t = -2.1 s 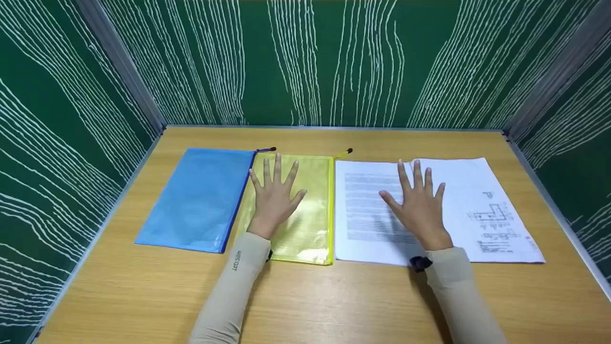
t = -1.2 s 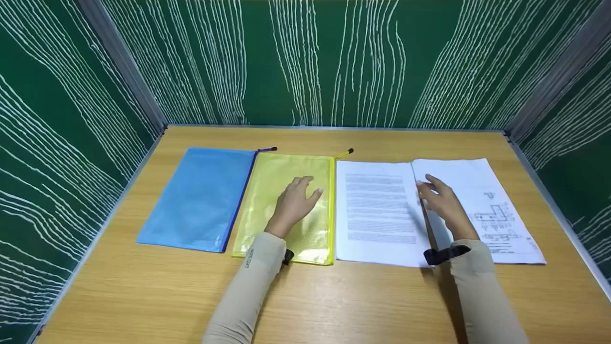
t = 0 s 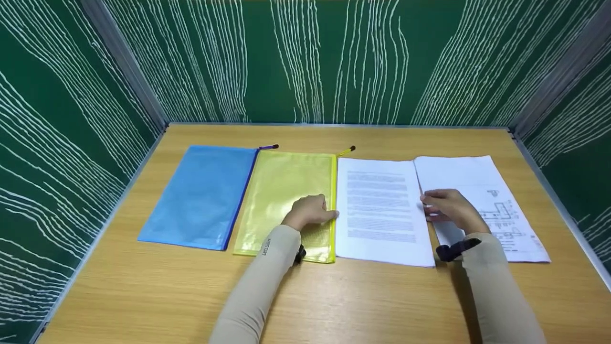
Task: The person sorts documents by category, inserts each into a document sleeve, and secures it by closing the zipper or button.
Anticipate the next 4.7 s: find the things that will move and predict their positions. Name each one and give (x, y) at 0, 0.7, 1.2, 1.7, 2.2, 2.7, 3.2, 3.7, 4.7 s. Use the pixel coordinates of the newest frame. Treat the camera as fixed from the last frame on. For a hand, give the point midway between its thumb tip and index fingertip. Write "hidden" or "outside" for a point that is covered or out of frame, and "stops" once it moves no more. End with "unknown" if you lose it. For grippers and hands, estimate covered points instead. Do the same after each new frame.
left hand: (343, 213) (344, 215) (343, 215) (341, 215) (339, 211) (338, 203) stops

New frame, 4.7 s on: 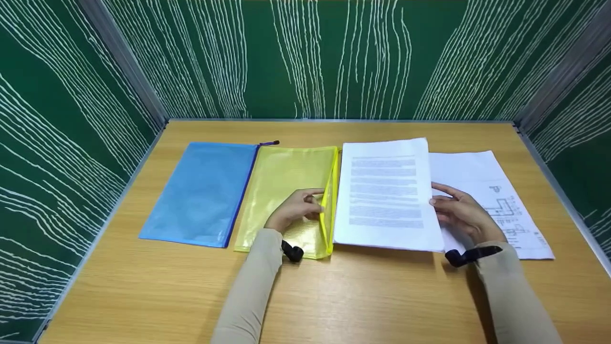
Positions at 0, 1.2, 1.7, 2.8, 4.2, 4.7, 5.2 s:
white printed text document: (387, 194) (381, 198) (378, 199) (376, 191) (371, 193) (370, 196) (368, 197)
right hand: (440, 191) (435, 190) (430, 188) (428, 177) (422, 177) (421, 183) (419, 187)

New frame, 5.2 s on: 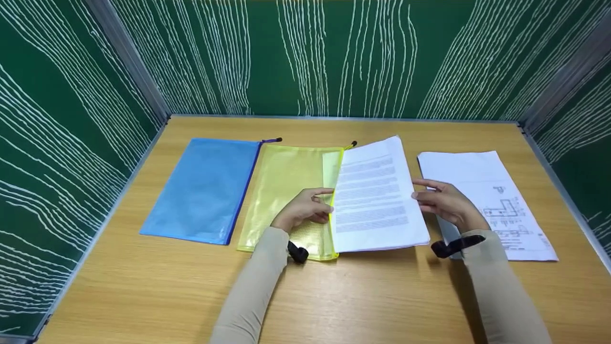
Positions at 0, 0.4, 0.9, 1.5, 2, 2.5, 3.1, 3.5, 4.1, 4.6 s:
white printed text document: (371, 196) (372, 196) (372, 196) (367, 198) (361, 199) (355, 200) (346, 199) (341, 200) (336, 199) (330, 198)
right hand: (423, 186) (425, 186) (428, 190) (423, 193) (417, 195) (410, 194) (401, 194) (396, 194) (391, 195) (385, 194)

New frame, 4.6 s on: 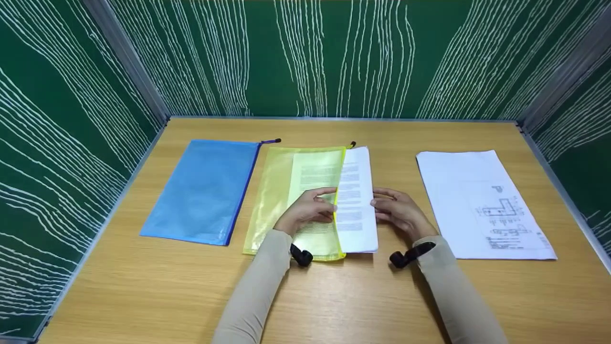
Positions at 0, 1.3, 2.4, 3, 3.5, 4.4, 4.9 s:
white printed text document: (329, 199) (321, 199) (311, 198) (306, 200) stops
right hand: (384, 194) (375, 196) (363, 195) (358, 197) (355, 200) (364, 199) (373, 191)

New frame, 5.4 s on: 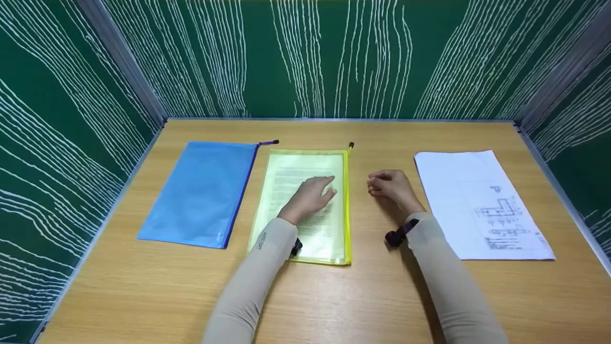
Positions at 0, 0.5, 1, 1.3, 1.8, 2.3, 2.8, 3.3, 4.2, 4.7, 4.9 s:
right hand: (382, 177) (378, 158) (367, 153) (365, 153) (367, 156) (373, 155) (379, 156) (377, 158) (376, 163) (375, 164) (372, 167)

